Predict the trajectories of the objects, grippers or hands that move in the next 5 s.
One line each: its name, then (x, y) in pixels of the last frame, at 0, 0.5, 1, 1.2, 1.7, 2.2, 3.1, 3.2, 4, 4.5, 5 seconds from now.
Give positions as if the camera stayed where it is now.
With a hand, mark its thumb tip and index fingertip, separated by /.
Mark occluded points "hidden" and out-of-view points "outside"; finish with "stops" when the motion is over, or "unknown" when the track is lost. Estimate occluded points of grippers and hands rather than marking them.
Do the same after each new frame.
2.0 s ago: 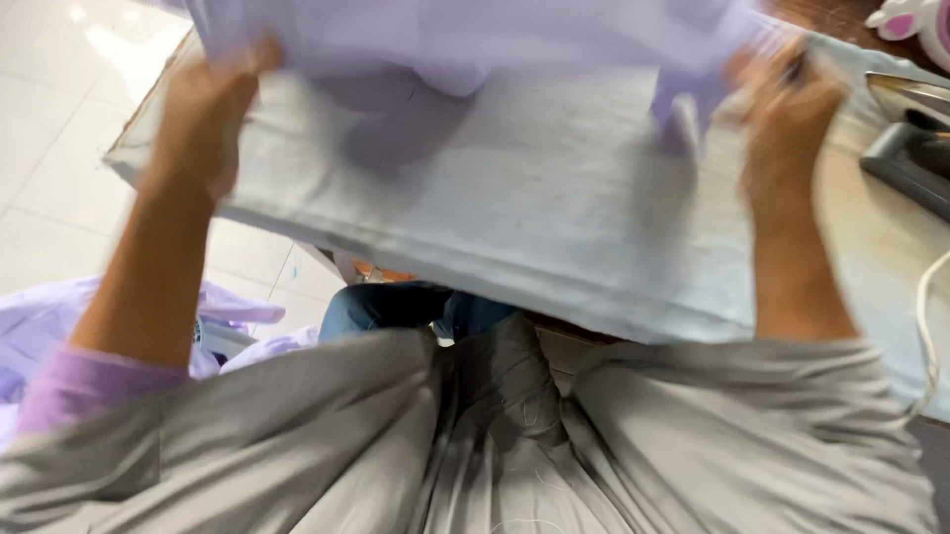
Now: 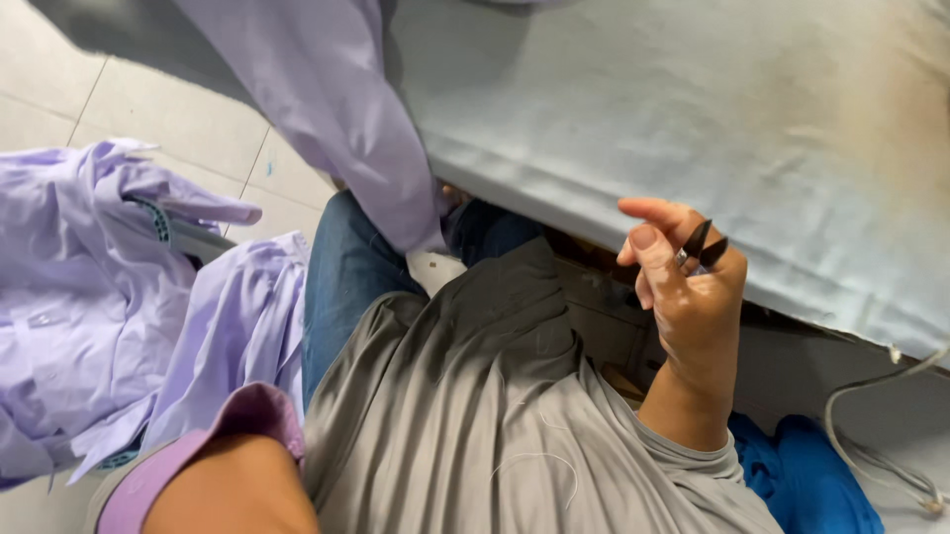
lavender long-sleeved shirt: (334, 96) (334, 96) (368, 140) (360, 146) (475, 86) (441, 69) (428, 136) (431, 134) (432, 142) (427, 147) (432, 154)
black thread snips: (698, 252) (512, 265) (465, 223) (457, 247) (591, 134) (552, 159) (501, 271) (508, 277) (539, 298) (522, 299) (496, 284)
right hand: (639, 235)/(633, 212) (481, 262)/(473, 255) (449, 230)/(448, 203) (438, 254)/(439, 246) (535, 123)/(561, 152) (497, 169)/(504, 167) (457, 258)/(453, 260) (456, 270)/(453, 272) (475, 320)/(477, 295) (509, 303)/(493, 299) (485, 298)/(492, 282)

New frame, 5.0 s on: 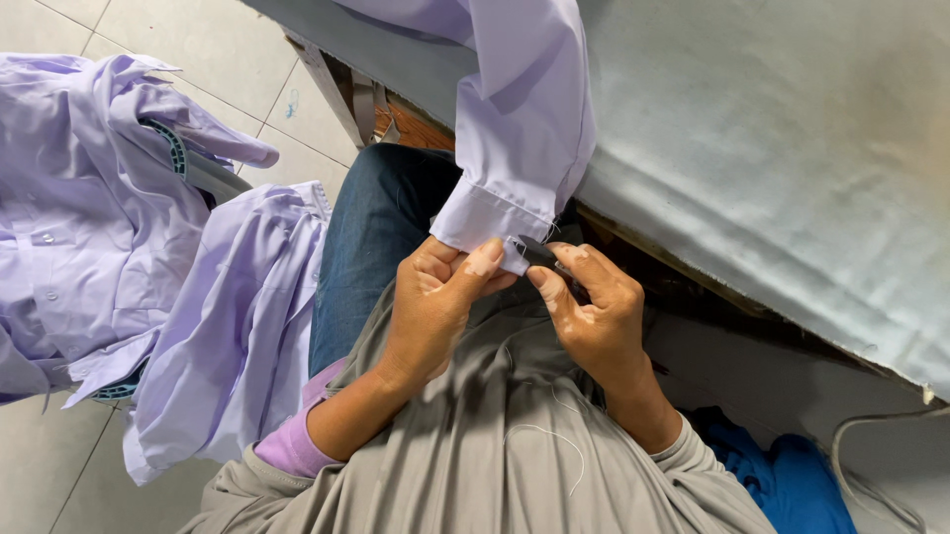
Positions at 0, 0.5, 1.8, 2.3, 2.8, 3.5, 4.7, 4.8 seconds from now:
black thread snips: (546, 260) (550, 257) (579, 319) (549, 264) (592, 280) (590, 320) (567, 268) (566, 268)
left hand: (500, 249)/(502, 243) (504, 252)/(505, 248) (480, 238)/(481, 231) (494, 249)/(492, 237) (499, 252)/(498, 240) (506, 256)/(486, 224) (506, 267)/(488, 235) (509, 270)/(491, 236)
right hand: (532, 273)/(542, 257) (539, 271)/(543, 263) (535, 361)/(528, 318) (538, 278)/(550, 265) (531, 285)/(549, 256) (537, 320)/(535, 317) (549, 279)/(561, 260) (550, 280)/(561, 261)

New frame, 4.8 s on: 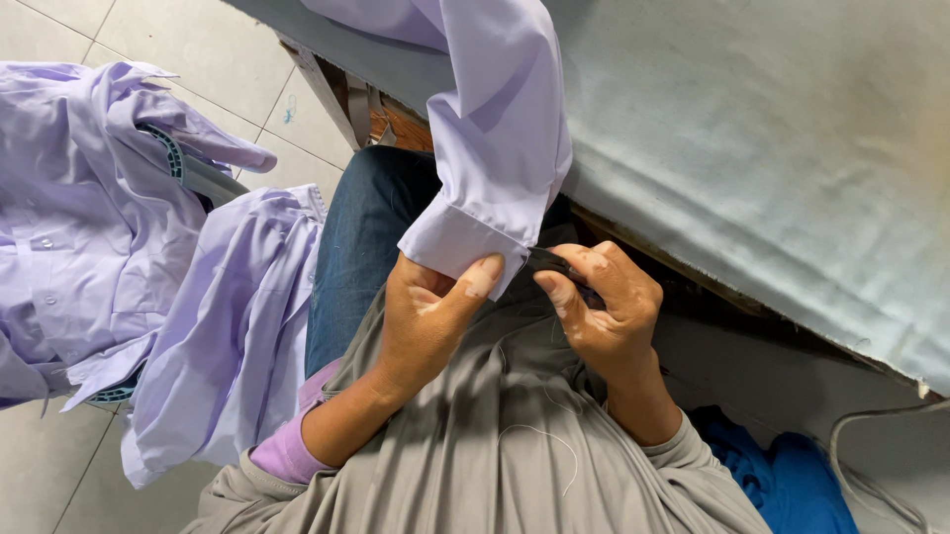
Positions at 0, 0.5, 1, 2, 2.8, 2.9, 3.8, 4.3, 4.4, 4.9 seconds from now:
lavender long-sleeved shirt: (502, 110) (501, 110) (497, 113) (498, 110) (489, 119) (491, 120) (475, 118) (473, 119) (463, 120) (469, 125)
black thread snips: (555, 266) (562, 263) (558, 261) (572, 246) (591, 268) (609, 235) (624, 274) (702, 341) (691, 365) (612, 284)
left hand: (498, 268)/(481, 235) (496, 267)/(480, 230) (498, 270)/(482, 230) (481, 271)/(463, 283) (441, 221)/(472, 231) (431, 219)/(465, 225) (438, 230)/(455, 225) (450, 220)/(465, 228) (452, 221)/(466, 225) (435, 220)/(453, 218)
right hand: (540, 277)/(551, 258) (545, 277)/(546, 268) (543, 277)/(546, 265) (526, 245)/(531, 249) (541, 240)/(577, 223) (548, 234)/(592, 208) (564, 259)/(583, 235) (682, 380)/(659, 399) (661, 410)/(646, 420) (552, 270)/(557, 267)

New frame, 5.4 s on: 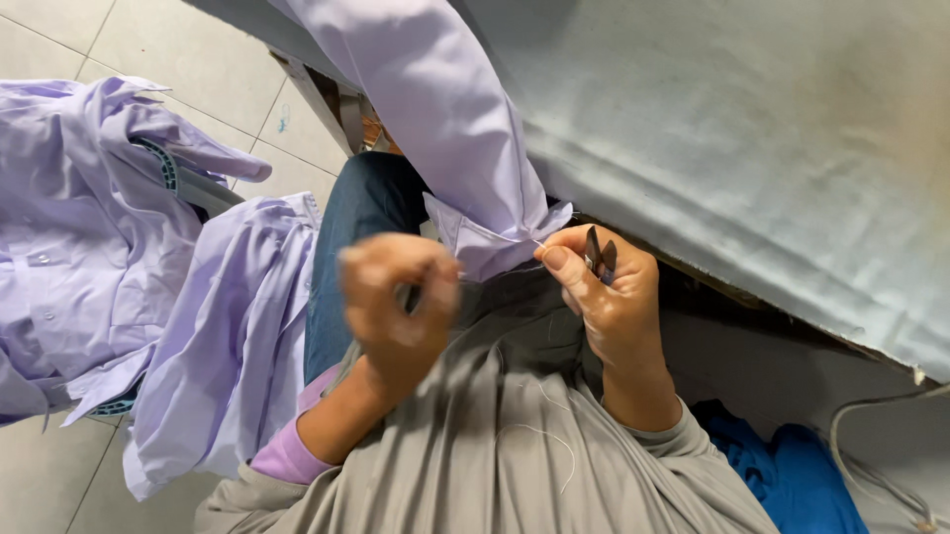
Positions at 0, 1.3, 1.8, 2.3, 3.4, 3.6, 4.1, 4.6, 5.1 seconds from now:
lavender long-sleeved shirt: (453, 119) (454, 106) (407, 103) (407, 103) (421, 142) (431, 138) (419, 126) stops
black thread snips: (600, 258) (558, 263) (626, 236) (632, 246) (534, 266) (551, 274) (561, 256) (548, 262) (537, 275)
left hand: (455, 256)/(431, 248) (515, 281)/(512, 272) (214, 208)/(221, 225) (389, 211)/(386, 139) (492, 282)/(481, 278) (498, 273)/(487, 273) (481, 265)/(496, 248) (488, 269)/(504, 253) (498, 278)/(519, 253)
right hand: (550, 256)/(547, 254) (543, 269)/(556, 263) (607, 249)/(610, 242) (604, 262)/(605, 248) (512, 269)/(510, 276) (525, 283)/(524, 289) (553, 273)/(562, 254) (545, 274)/(547, 264) (536, 291)/(545, 280)

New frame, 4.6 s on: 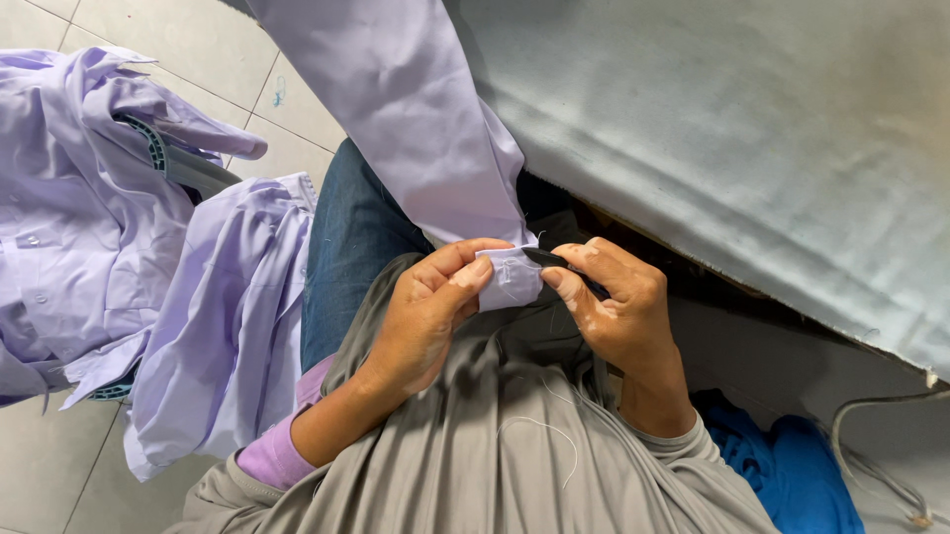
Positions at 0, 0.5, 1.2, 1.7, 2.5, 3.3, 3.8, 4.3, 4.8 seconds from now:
lavender long-sleeved shirt: (416, 119) (417, 126) (416, 128) (415, 118) (407, 106) (421, 133) (427, 130) (430, 136) (428, 139)
black thread snips: (552, 261) (541, 275) (546, 268) (542, 265) (553, 333) (582, 246) (563, 244) (595, 261) (578, 283)
left hand: (488, 269)/(506, 250) (499, 280)/(522, 252) (503, 277)/(525, 248) (497, 253)/(515, 225) (517, 239)/(521, 214) (474, 274)/(469, 263) (493, 299)/(485, 289) (489, 303)/(498, 312) (495, 301)/(499, 316)
right hand: (549, 274)/(551, 263) (539, 293)/(549, 281) (544, 283)/(553, 272) (531, 273)/(527, 266) (524, 345)/(528, 338) (546, 257)/(541, 282) (518, 271)/(511, 265) (544, 281)/(541, 283) (535, 284)/(533, 285)

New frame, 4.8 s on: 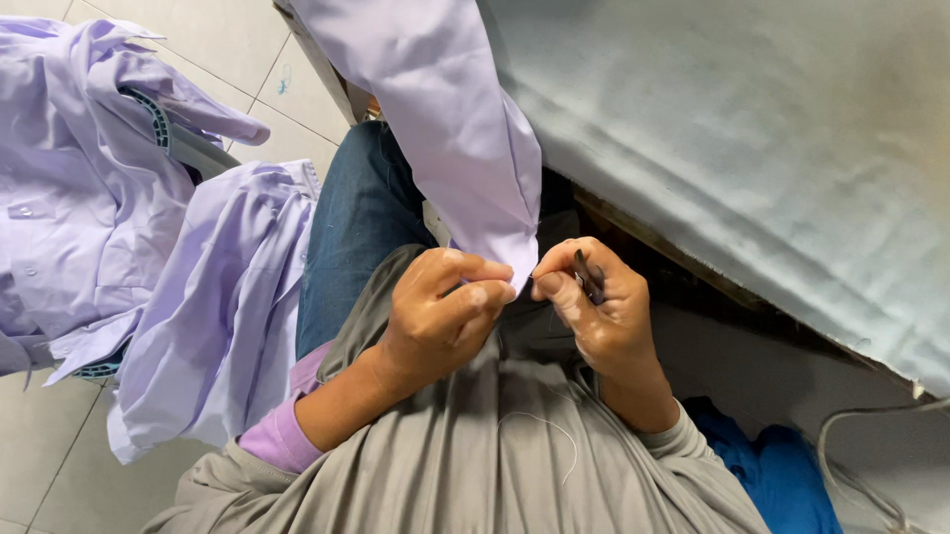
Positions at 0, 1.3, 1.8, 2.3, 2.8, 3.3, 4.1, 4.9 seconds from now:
lavender long-sleeved shirt: (457, 119) (470, 123) (468, 123) (474, 121) (462, 127) (460, 138) (467, 137) (464, 127)
black thread snips: (588, 277) (561, 287) (553, 284) (583, 267) (630, 246) (563, 242) (554, 301) (567, 260)
left hand: (506, 290)/(509, 305) (511, 312)/(513, 315) (516, 302)/(520, 317) (508, 305)/(518, 325) (433, 240)/(413, 247) (374, 209)/(438, 190) (487, 277)/(484, 260) (453, 216)/(456, 210)
right hand: (545, 276)/(542, 277) (555, 309)/(553, 291) (552, 304)/(550, 293) (544, 278)/(534, 249) (578, 262)/(560, 280) (516, 262)/(517, 262) (500, 300)/(519, 273) (541, 283)/(550, 257)

